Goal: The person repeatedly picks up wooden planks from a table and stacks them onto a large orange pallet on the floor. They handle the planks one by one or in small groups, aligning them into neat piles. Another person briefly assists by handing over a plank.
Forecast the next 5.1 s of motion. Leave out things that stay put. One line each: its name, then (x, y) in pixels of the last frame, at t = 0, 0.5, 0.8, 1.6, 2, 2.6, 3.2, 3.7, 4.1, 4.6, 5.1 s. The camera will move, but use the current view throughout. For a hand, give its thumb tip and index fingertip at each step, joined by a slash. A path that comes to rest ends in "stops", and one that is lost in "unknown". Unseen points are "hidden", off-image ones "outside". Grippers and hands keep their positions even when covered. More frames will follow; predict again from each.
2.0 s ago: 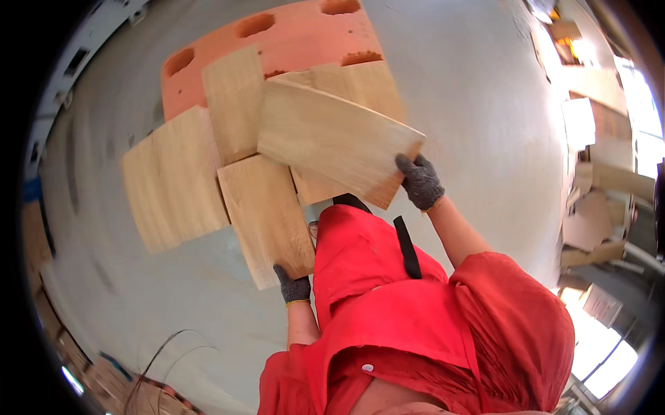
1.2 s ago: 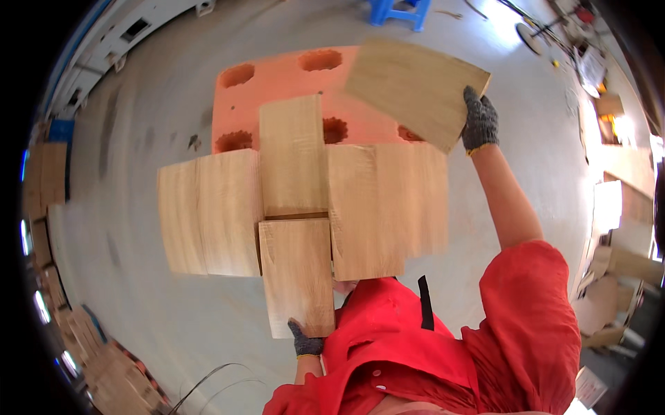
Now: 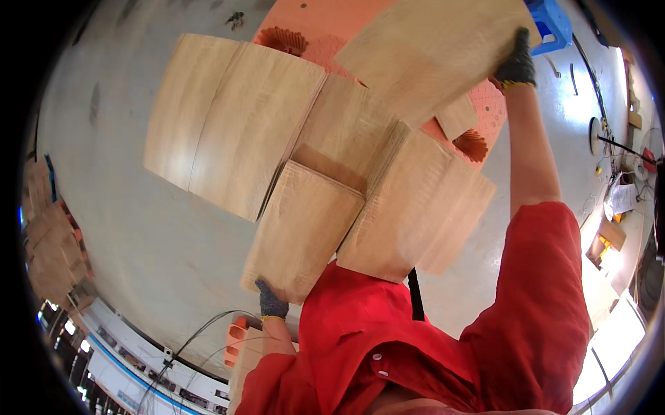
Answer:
long wooden plank: (436, 54) (386, 192) (362, 187) (331, 162) (324, 168) stops
small bundle of wooden planks: (303, 230) (311, 188) (313, 162) hidden hidden hidden hidden hidden hidden hidden hidden
left hand: (254, 279)/(271, 269) (279, 247)/(293, 239) (280, 216)/(305, 201) (328, 231)/(317, 210) (307, 222)/(297, 213) (231, 287)/(235, 287) (286, 286)/(288, 281) (354, 299)/(351, 285) (454, 270)/(455, 262) (493, 237)/(496, 229) (512, 169)/(512, 175)
right hand: (522, 27)/(502, 22) (463, 152)/(447, 146) (437, 129)/(425, 126) (367, 104)/(385, 72) (361, 150)/(372, 108) (330, 322)/(336, 299) (399, 351)/(407, 337) (460, 336)/(467, 324) (478, 327)/(475, 324) (543, 269)/(538, 267) (588, 173)/(584, 171)

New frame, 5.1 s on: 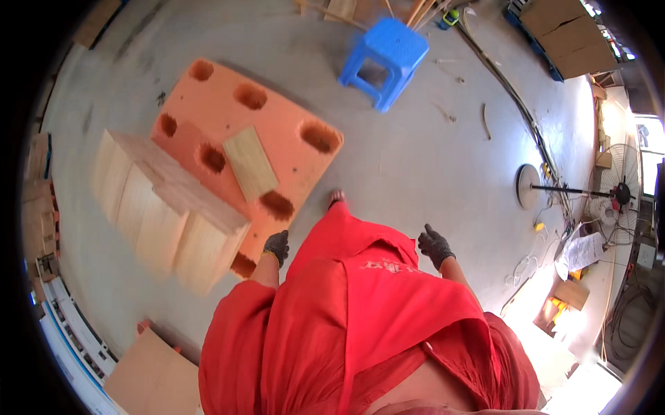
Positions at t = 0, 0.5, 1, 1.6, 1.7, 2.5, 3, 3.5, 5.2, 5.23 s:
left hand: (285, 230)/(287, 236) (286, 148)/(285, 151) (255, 50)/(255, 50) outside outside outside outside outside outside outside
right hand: (425, 233)/(420, 232) (437, 149)/(435, 139) (362, 1)/outside outside outside outside outside outside outside outside

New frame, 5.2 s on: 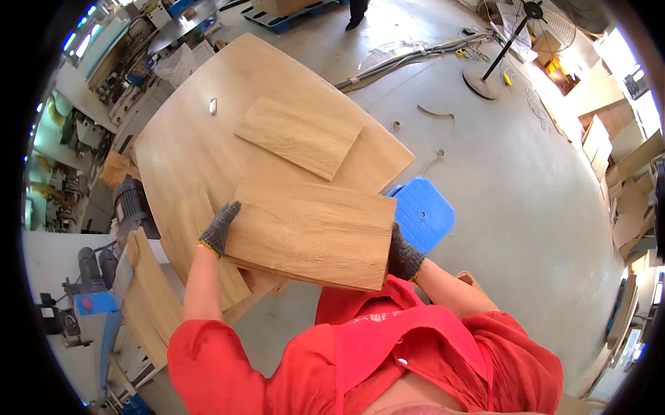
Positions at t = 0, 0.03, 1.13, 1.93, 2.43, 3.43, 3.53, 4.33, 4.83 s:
stack of wooden planks: (310, 234) (308, 233) (327, 241) (483, 268) (543, 247) (575, 297) (573, 309) (544, 383) (511, 379)
left hand: (238, 204)/(240, 204) (239, 205)/(239, 205) (245, 211)/(261, 214) (457, 198)/(449, 198) (549, 194)/(537, 197) (596, 271)/(590, 270) (594, 285)/(588, 283) (564, 378)/(553, 396) (532, 378)/(518, 389)
right hand: (393, 219)/(367, 222) (394, 218)/(365, 221) (393, 238)/(384, 233) (518, 309)/(512, 296) (549, 284)/(542, 280) (554, 319)/(545, 324) (555, 327)/(545, 332) (528, 355)/(525, 363) (497, 347)/(490, 354)

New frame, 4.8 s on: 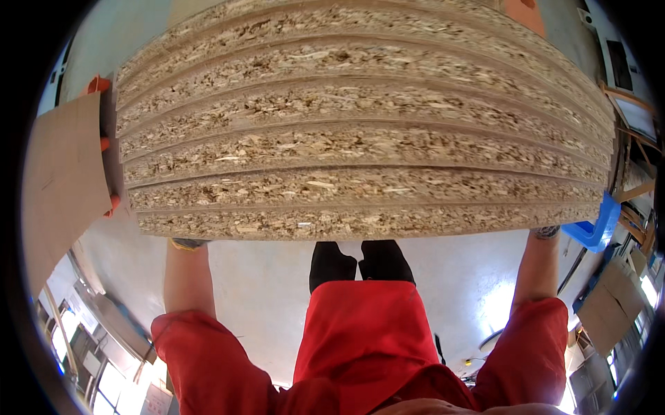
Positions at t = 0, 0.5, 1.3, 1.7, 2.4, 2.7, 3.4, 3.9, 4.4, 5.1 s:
stack of wooden planks: (359, 124) (376, 267) (337, 202) (339, 195) (339, 195) (339, 195) (339, 195) (339, 195) (339, 195) hidden
blue plastic stool: (596, 223) (596, 223) (596, 223) (596, 223) (596, 223) (596, 223) (596, 223) (596, 223) (595, 219) (581, 269)
left hand: (254, 213)/(221, 123) (283, 348)/(252, 264) (301, 205)/(290, 187) (285, 230)/(301, 222) (324, 227)/(339, 210) (278, 248)/(293, 244) (404, 291)/(403, 276) (515, 240)/(512, 249) (548, 273)/(542, 283) (578, 210)/(570, 206)
right hand: (509, 177)/(520, 155) (514, 288)/(528, 263) (420, 205)/(421, 187) (443, 192)/(447, 196) (460, 253)/(459, 257) (465, 321)/(458, 323) (511, 338)/(515, 330) (564, 313)/(566, 301) (584, 248)/(573, 237) (572, 286)/(566, 285)

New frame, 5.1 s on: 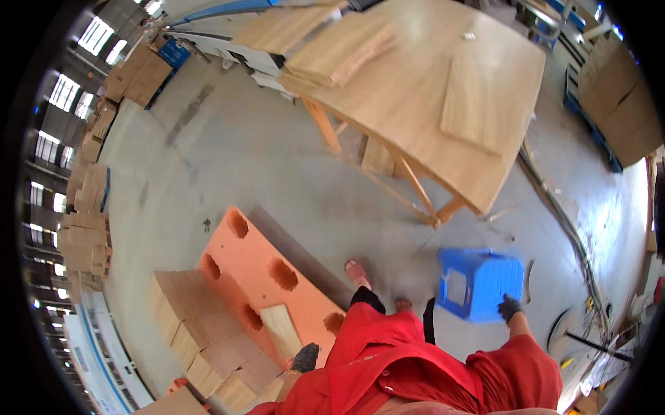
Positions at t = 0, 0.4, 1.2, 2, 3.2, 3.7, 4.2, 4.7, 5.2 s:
light wooden plank: (473, 102) (473, 102) (474, 98) (436, 154) (395, 71) (333, 45) hidden hidden hidden
blue plastic stool: (481, 284) (494, 265) stops
wood-grain plank: hidden hidden hidden hidden (294, 21) (290, 22) (323, 26) (359, 41) (358, 44)
wood-grain plank: hidden hidden hidden hidden hidden hidden (258, 16) (274, 33) (312, 23)
left hand: (314, 348)/(316, 346) (274, 231)/(276, 231) (285, 91)/(286, 83) (386, 117)/(397, 128) (297, 65)/(298, 60) (280, 58)/(282, 61) (289, 60)/(292, 65) (264, 30)/(254, 28) (297, 32)/(298, 37)
right hand: (499, 296)/(495, 300) (381, 196)/(388, 181) (449, 89)/(475, 78) (452, 196)/(483, 192) (420, 86)/(428, 90) (311, 44)/(330, 37) (357, 47)/(376, 47) (371, 65)/(408, 64) (367, 65)/(397, 70)

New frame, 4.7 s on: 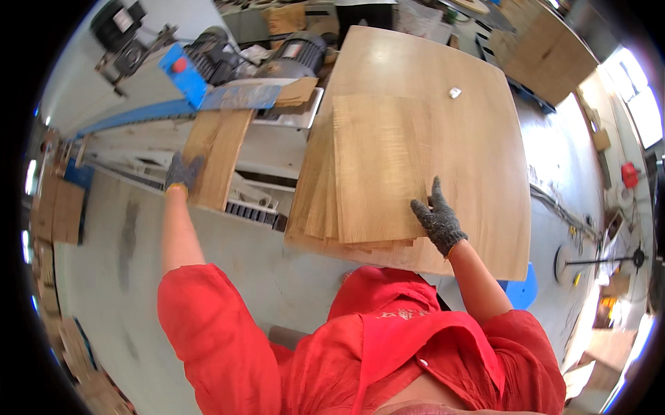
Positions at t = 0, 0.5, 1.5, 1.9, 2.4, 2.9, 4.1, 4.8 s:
wood-grain plank: (379, 168) (379, 172) (409, 149) hidden hidden hidden hidden hidden
wood-grain plank: (216, 158) (288, 143) (358, 178) (360, 178) (414, 208) (456, 234) (481, 278) (472, 261)
fanned stack of wooden planks: (335, 187) (335, 187) (335, 187) (386, 186) (424, 199) (465, 222) (476, 267) (469, 253)
left hand: (197, 155)/(179, 154) (265, 160)/(261, 160) (321, 209)/(318, 204) (318, 180)/(313, 184) (407, 248)/(400, 239) (441, 247)/(440, 250) (366, 292)/(390, 278) (370, 285)/(389, 276)
right hand: (412, 205)/(438, 181) (402, 202)/(419, 183) (408, 199)/(418, 189) (403, 178)/(388, 182) (446, 178)/(432, 185) (537, 214)/(525, 212) (502, 219)/(489, 213) (502, 217)/(489, 211)

